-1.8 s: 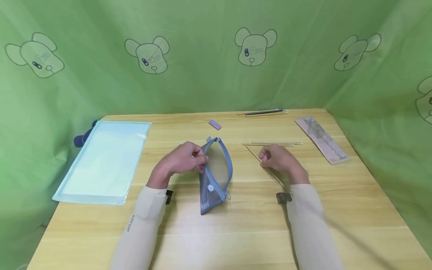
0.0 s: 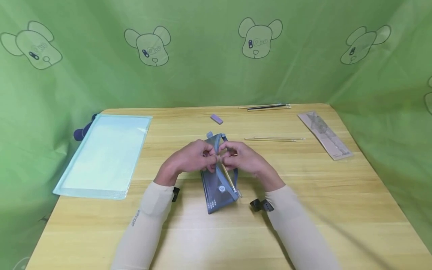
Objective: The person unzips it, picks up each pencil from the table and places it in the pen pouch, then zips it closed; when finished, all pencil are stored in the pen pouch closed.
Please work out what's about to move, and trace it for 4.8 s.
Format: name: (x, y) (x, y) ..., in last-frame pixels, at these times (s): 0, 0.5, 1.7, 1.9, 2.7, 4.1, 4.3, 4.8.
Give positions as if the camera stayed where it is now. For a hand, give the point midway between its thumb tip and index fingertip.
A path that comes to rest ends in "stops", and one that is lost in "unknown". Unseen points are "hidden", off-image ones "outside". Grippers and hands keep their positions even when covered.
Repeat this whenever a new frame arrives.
yellow pencil: (270, 140) (270, 140) (270, 140) (270, 140) (265, 152) (261, 155) (261, 156) (255, 154)
left hand: (226, 162) (221, 155) (219, 157) stops
right hand: (231, 158) (232, 154) (280, 140) (280, 143) (274, 152) (270, 156) (269, 156) (264, 153)

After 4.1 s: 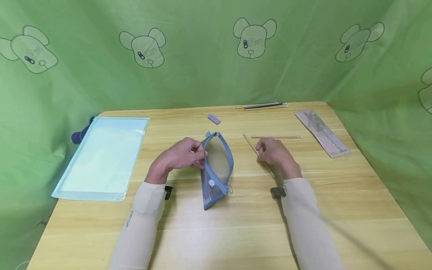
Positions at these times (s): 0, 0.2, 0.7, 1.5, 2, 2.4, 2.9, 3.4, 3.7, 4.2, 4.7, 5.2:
yellow pencil: (259, 154) (258, 155) (252, 153) (222, 163) hidden hidden hidden hidden hidden hidden hidden hidden
yellow pencil: (277, 137) (277, 137) (277, 137) (277, 137) (277, 137) (277, 137) (277, 137) (281, 146) (278, 151) (273, 152) (269, 153) (260, 152)
right hand: (268, 155) (266, 155) (261, 152) (231, 160) (232, 159) (261, 138) (286, 138) (294, 145) (289, 149) (281, 150) (278, 151) (268, 147)

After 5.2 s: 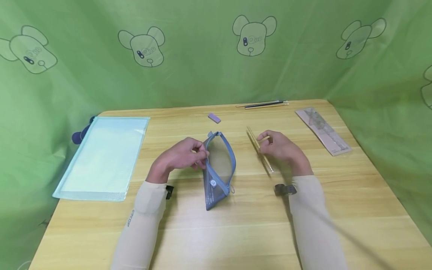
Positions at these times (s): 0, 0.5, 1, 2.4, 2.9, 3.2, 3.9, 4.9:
yellow pencil: (261, 151) (251, 160) (225, 165) hidden hidden hidden hidden hidden
yellow pencil: (267, 106) (267, 106) (267, 106) (267, 106) (267, 106) (266, 107) (268, 125) (252, 155)
right hand: (269, 145) (260, 158) (233, 162) (264, 132) (272, 116) (274, 110) (277, 122) (260, 152)

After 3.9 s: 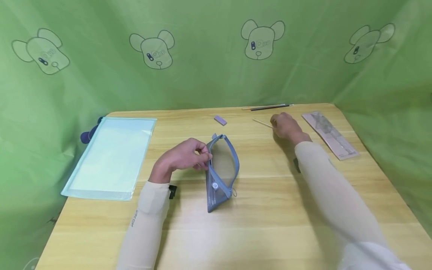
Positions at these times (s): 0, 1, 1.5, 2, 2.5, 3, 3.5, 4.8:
yellow pencil: (274, 128) (259, 158) (259, 158) (260, 158) (259, 160) (250, 164) (229, 166) hidden
left hand: (220, 160) (221, 161) (221, 161) (221, 161) (221, 161) (223, 160) (229, 160) (223, 160)
right hand: (283, 125) (266, 155) (266, 156) (268, 157) (266, 156) (258, 161) (236, 159) (269, 119)

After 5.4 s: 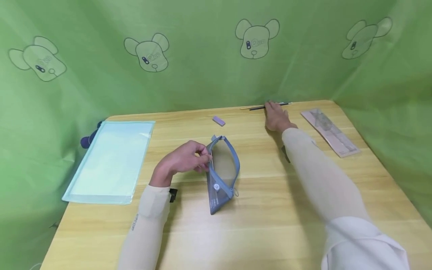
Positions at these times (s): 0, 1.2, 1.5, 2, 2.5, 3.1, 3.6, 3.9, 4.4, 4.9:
black pencil: (271, 106) (264, 147) (259, 148) (259, 149) (258, 149) (252, 148) (243, 158) (231, 161) (228, 158) (226, 163)
right hand: (276, 110) (271, 142) (267, 145) (268, 147) (267, 147) (262, 146) (254, 156) (240, 156) (235, 154) (235, 161)

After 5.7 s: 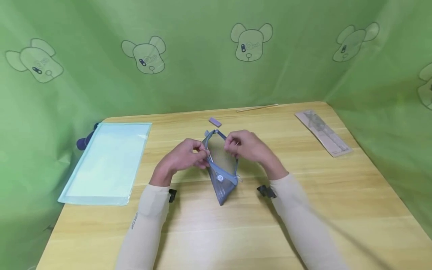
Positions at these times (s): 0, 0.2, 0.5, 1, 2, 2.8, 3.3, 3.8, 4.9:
yellow pencil: (257, 108) (257, 108) (257, 108) (257, 108) (255, 138) (244, 153) (242, 151) (245, 151) (227, 166)
right hand: (237, 148) (250, 135) (266, 119) (268, 110) (265, 136) (254, 151) (253, 147) (255, 149) (234, 161)

